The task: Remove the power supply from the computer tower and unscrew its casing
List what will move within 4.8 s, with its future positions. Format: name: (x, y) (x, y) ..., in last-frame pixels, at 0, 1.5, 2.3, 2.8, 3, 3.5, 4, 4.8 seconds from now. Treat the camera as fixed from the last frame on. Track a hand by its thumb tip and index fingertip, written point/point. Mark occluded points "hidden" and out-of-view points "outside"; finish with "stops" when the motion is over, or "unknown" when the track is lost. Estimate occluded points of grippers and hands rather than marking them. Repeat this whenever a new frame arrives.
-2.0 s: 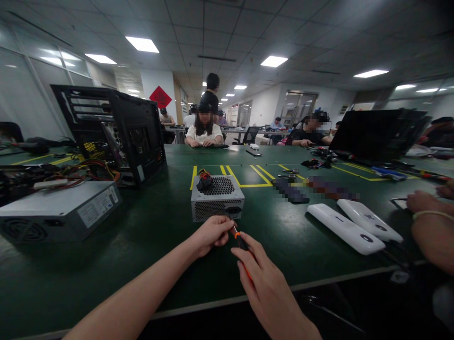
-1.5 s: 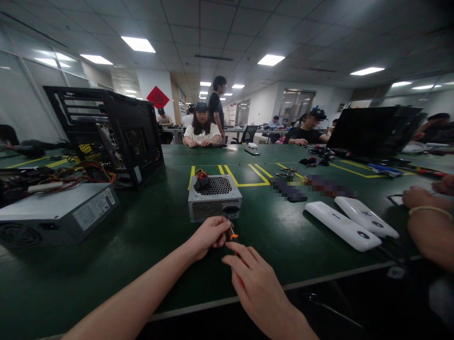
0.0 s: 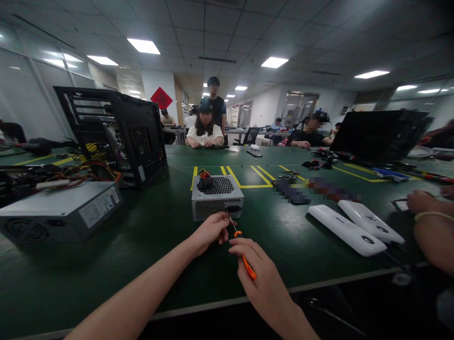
orange and black screwdriver: (242, 250) (245, 244) (245, 246) (241, 245) (240, 239) (243, 245) (243, 243) (248, 243)
left hand: (231, 220)/(235, 219) (233, 222)/(236, 219) (233, 221)/(238, 214) (234, 217)/(238, 214) (237, 214)/(238, 217) (238, 219)/(239, 215) (236, 216)/(238, 216) (227, 211)/(231, 207)
right hand: (244, 260)/(229, 254) (247, 257)/(235, 246) (248, 256)/(236, 240) (242, 251)/(231, 239) (241, 253)/(229, 248) (248, 249)/(239, 250) (249, 249)/(239, 249) (251, 250)/(242, 247)

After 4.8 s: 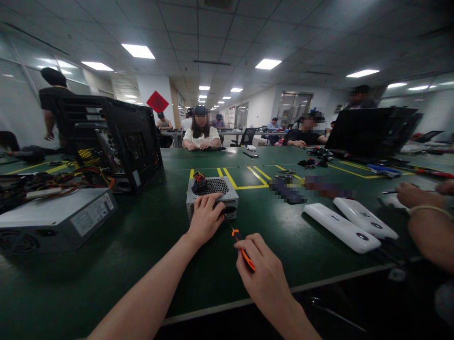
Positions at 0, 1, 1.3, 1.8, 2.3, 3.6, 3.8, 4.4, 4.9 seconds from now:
orange and black screwdriver: (241, 246) (238, 252) (240, 248) (245, 245) (238, 242) (241, 246) (240, 247) (240, 247) (230, 247)
left hand: (222, 214)/(225, 209) (221, 214)/(225, 207) (221, 214)/(225, 207) (221, 214)/(225, 208) (220, 213)/(225, 207) (217, 212)/(221, 209) (217, 212)/(221, 210) (218, 213)/(221, 206) (212, 212)/(213, 204)
right hand: (245, 253)/(235, 250) (236, 256)/(230, 255) (244, 255)/(233, 248) (247, 245)/(240, 241) (239, 250)/(232, 247) (240, 247)/(234, 245) (238, 251)/(235, 248) (235, 248)/(233, 244) (223, 246)/(225, 244)

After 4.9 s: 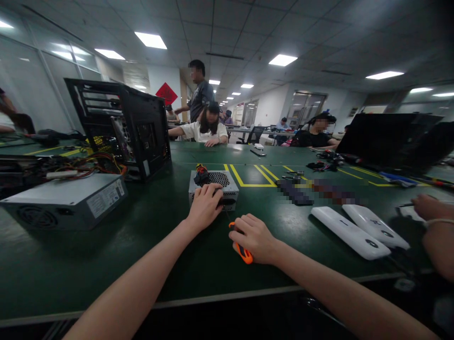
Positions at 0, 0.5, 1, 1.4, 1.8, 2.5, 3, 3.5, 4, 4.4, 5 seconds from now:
orange and black screwdriver: (238, 240) (234, 239) (235, 238) (235, 238) (233, 237) (232, 234) (232, 232) (233, 232) (234, 230) (230, 233) (235, 237)
left hand: (220, 205)/(222, 198) (219, 205)/(221, 199) (219, 205)/(222, 199) (219, 205)/(222, 199) (221, 208)/(221, 211) (227, 207)/(227, 214) (228, 205)/(228, 212) stops
right hand: (232, 239)/(233, 237) (229, 238)/(229, 236) (230, 236)/(231, 235) (231, 232)/(230, 232) (231, 231)/(227, 231) (229, 249)/(226, 242) (232, 247)/(225, 246) (231, 241)/(225, 241) (230, 239)/(225, 239) (228, 248)/(225, 249) (230, 248)/(230, 242)

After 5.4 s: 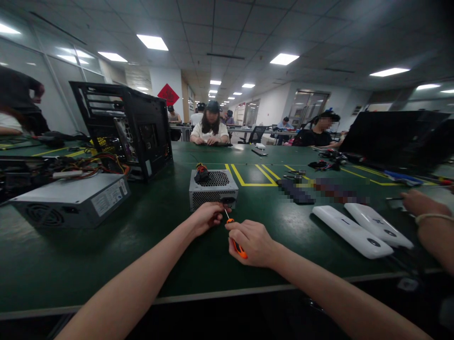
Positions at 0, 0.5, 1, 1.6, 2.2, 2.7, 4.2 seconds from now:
right hand: (233, 241)/(231, 240) (234, 240)/(231, 239) (233, 236)/(232, 231) (234, 236)/(233, 231) (233, 238)/(233, 233) stops

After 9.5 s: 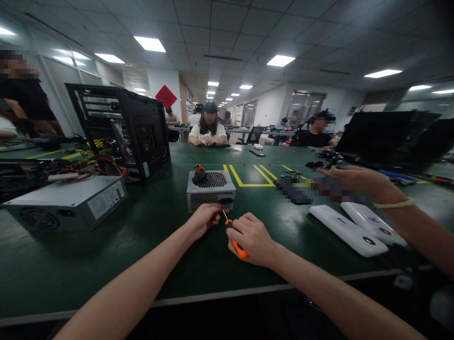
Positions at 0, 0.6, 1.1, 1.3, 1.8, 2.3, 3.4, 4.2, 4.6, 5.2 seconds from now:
left hand: (222, 210)/(225, 208) (223, 211)/(227, 208) (222, 211)/(227, 208) (222, 211)/(227, 208) (220, 212)/(223, 210) (221, 204)/(225, 196) (220, 203)/(222, 199) (218, 204)/(221, 199) stops

